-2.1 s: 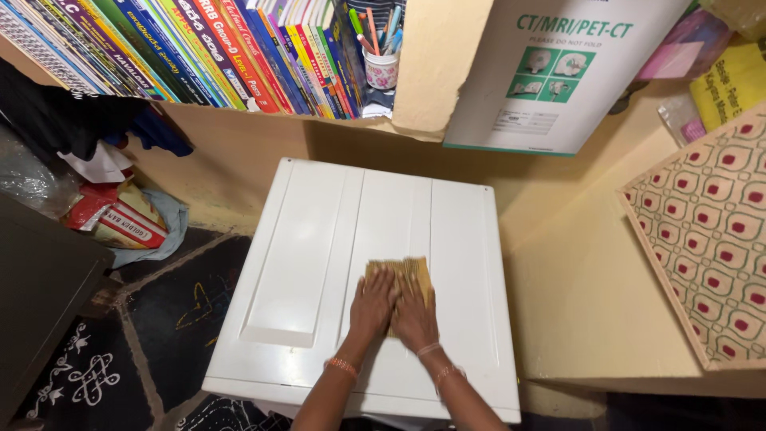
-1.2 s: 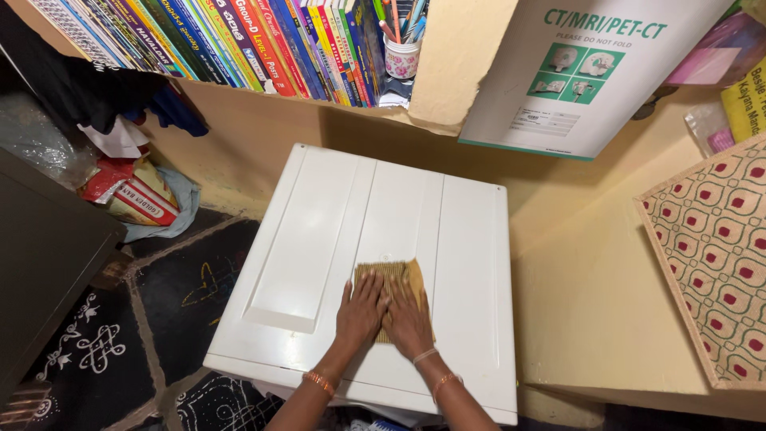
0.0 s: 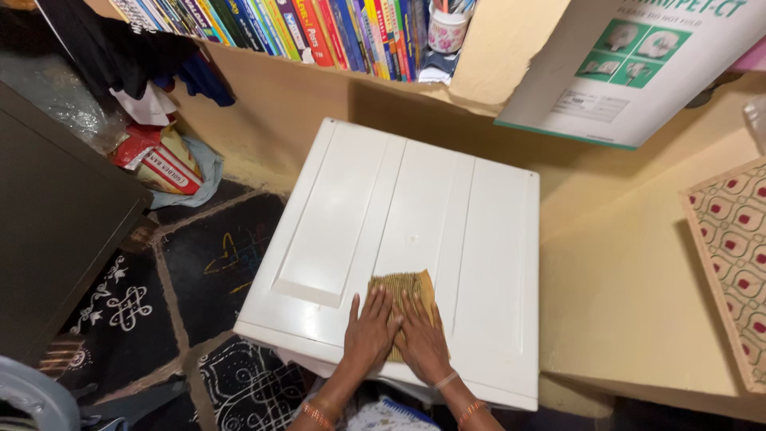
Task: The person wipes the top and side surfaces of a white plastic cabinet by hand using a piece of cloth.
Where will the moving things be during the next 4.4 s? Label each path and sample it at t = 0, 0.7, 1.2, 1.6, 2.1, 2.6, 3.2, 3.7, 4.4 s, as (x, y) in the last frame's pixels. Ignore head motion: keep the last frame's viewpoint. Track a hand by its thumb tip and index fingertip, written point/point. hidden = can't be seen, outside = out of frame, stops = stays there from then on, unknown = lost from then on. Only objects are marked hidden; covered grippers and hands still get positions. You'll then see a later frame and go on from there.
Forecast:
yellow-brown checked cloth: (403, 311) (358, 283) (334, 283) (323, 290) (325, 249) (307, 288) (310, 248) (318, 229) (343, 164)
left hand: (400, 319)/(387, 292) (342, 290)/(341, 266) (315, 291)/(318, 264) (301, 297)/(303, 268) (302, 255)/(305, 230) (277, 289)/(276, 284) (300, 247)/(305, 225) (310, 224)/(313, 205) (337, 159)/(338, 142)
right hand: (388, 331)/(395, 298) (339, 296)/(352, 267) (312, 296)/(323, 267) (302, 308)/(314, 279) (297, 262)/(310, 234) (284, 316)/(302, 284) (297, 256)/(312, 232) (302, 240)/(318, 218) (335, 178)/(345, 157)

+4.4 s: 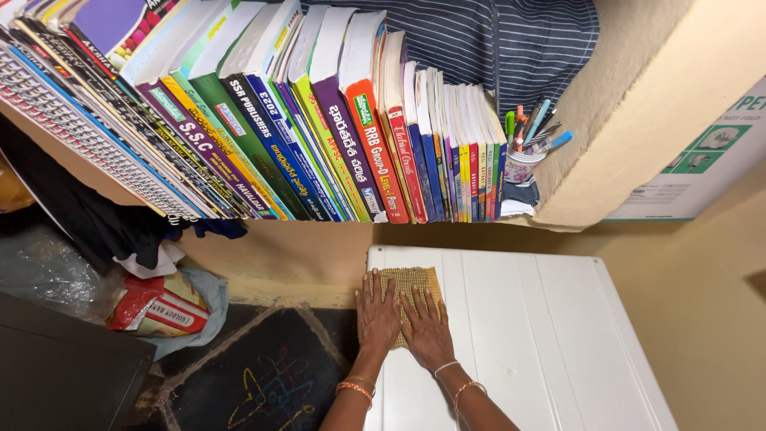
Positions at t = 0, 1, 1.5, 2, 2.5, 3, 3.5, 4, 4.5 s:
yellow-brown checked cloth: (403, 303) (401, 376) outside outside outside outside outside outside (464, 345)
left hand: (397, 299)/(390, 278) (394, 373)/(387, 345) outside outside outside outside outside outside/(461, 410) (458, 344)/(453, 316)
right hand: (401, 322)/(403, 294) (398, 394)/(398, 358) outside outside outside outside outside outside (465, 365)/(464, 333)

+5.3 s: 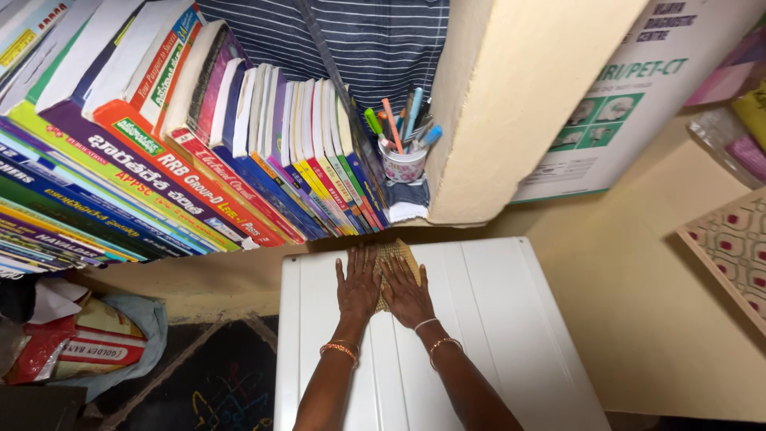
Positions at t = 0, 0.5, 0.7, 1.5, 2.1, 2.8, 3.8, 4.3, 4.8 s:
yellow-brown checked cloth: (389, 274) (396, 363) (403, 412) outside (442, 344) (445, 283) (470, 422) outside outside
left hand: (379, 273)/(372, 251) (392, 366)/(384, 334) (398, 414)/(390, 378) outside (434, 343)/(419, 318) (441, 280)/(430, 256) (468, 425)/(453, 390) outside (514, 425)/(506, 400)
right hand: (383, 286)/(383, 261) (393, 388)/(395, 351) outside/(401, 399) outside (448, 368)/(441, 337) (451, 298)/(444, 267) outside/(471, 409) outside outside/(513, 420)

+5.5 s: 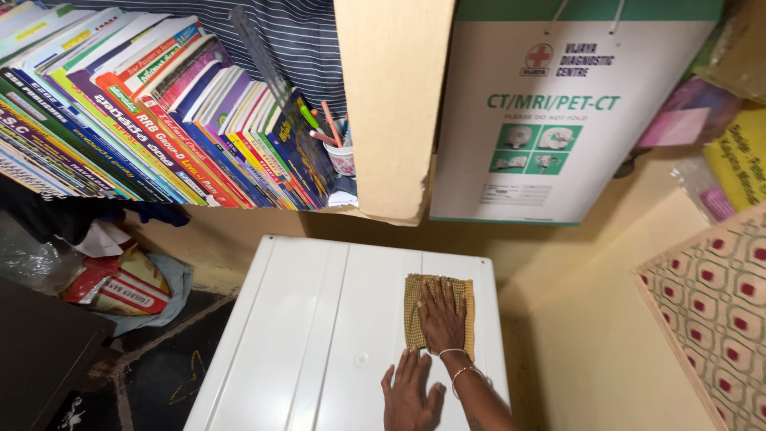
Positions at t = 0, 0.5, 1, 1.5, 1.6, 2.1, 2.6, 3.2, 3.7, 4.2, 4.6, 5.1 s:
yellow-brown checked cloth: (438, 315) (447, 282) (462, 334) (465, 395) (467, 415) outside outside outside outside outside outside outside
left hand: (438, 385)/(421, 356) (439, 386)/(425, 363) (441, 394)/(436, 360) (436, 429)/(439, 406) outside/(443, 428) outside outside outside outside outside outside outside
right hand: (420, 304)/(425, 282) (430, 270)/(436, 249) (442, 322)/(453, 299) (446, 389)/(456, 358) (448, 410)/(459, 377) outside outside outside outside outside outside outside

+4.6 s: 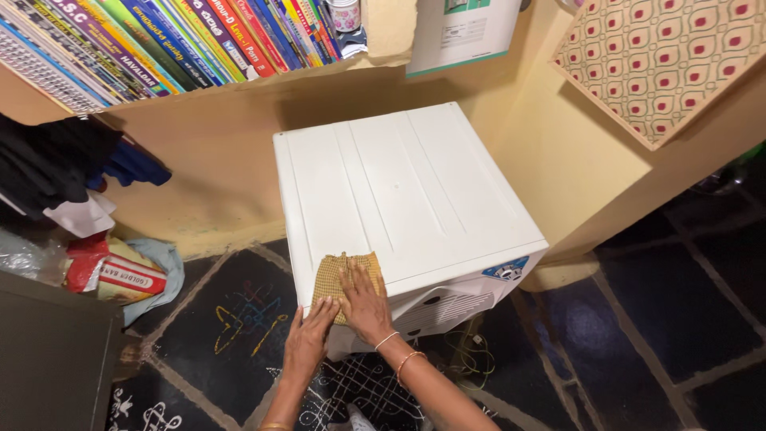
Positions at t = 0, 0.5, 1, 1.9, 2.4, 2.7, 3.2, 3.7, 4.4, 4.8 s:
yellow-brown checked cloth: (348, 286) (370, 280) (340, 283) (338, 288) (439, 263) (415, 271) (507, 249) (512, 257) (489, 265) (474, 280)
left hand: (323, 328)/(336, 302) (359, 318)/(353, 291) (321, 295)/(305, 276) (337, 326)/(304, 274) (337, 328)/(304, 275) (348, 292)/(309, 273) (447, 293)/(438, 253) (447, 289)/(440, 248) (444, 293)/(439, 251) (443, 289)/(446, 252)
right hand: (340, 298)/(340, 266) (375, 288)/(368, 270) (320, 319)/(318, 282) (331, 309)/(316, 290) (440, 287)/(423, 262) (412, 285)/(397, 270) (496, 271)/(494, 243) (499, 274)/(523, 255) (466, 291)/(497, 265) (458, 299)/(478, 274)

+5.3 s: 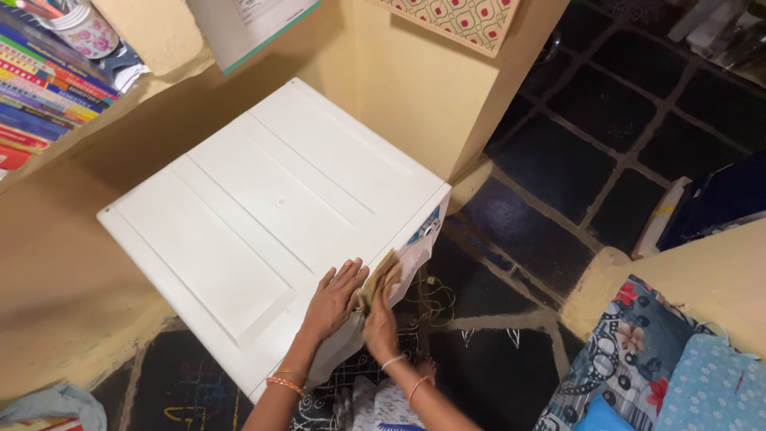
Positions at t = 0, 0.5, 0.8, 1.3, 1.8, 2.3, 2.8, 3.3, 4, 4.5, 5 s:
yellow-brown checked cloth: (379, 281) (357, 321) (371, 347) (400, 260) (417, 238) (436, 219) (437, 221) (415, 254) (446, 234) (431, 253) (431, 261)
left hand: (360, 291)/(366, 266) (343, 304)/(353, 287) (341, 307)/(352, 288) (365, 274)/(364, 254) (368, 264)/(365, 249) (373, 265)/(368, 250) stops
right hand: (374, 312)/(383, 273) (347, 361)/(346, 327) (390, 355)/(371, 339) (386, 279)/(415, 246) (392, 247)/(417, 236) (430, 207)/(442, 206) (440, 201)/(446, 206) (396, 262)/(415, 244) (454, 214)/(449, 216) (427, 249)/(432, 238) (431, 245)/(431, 241)

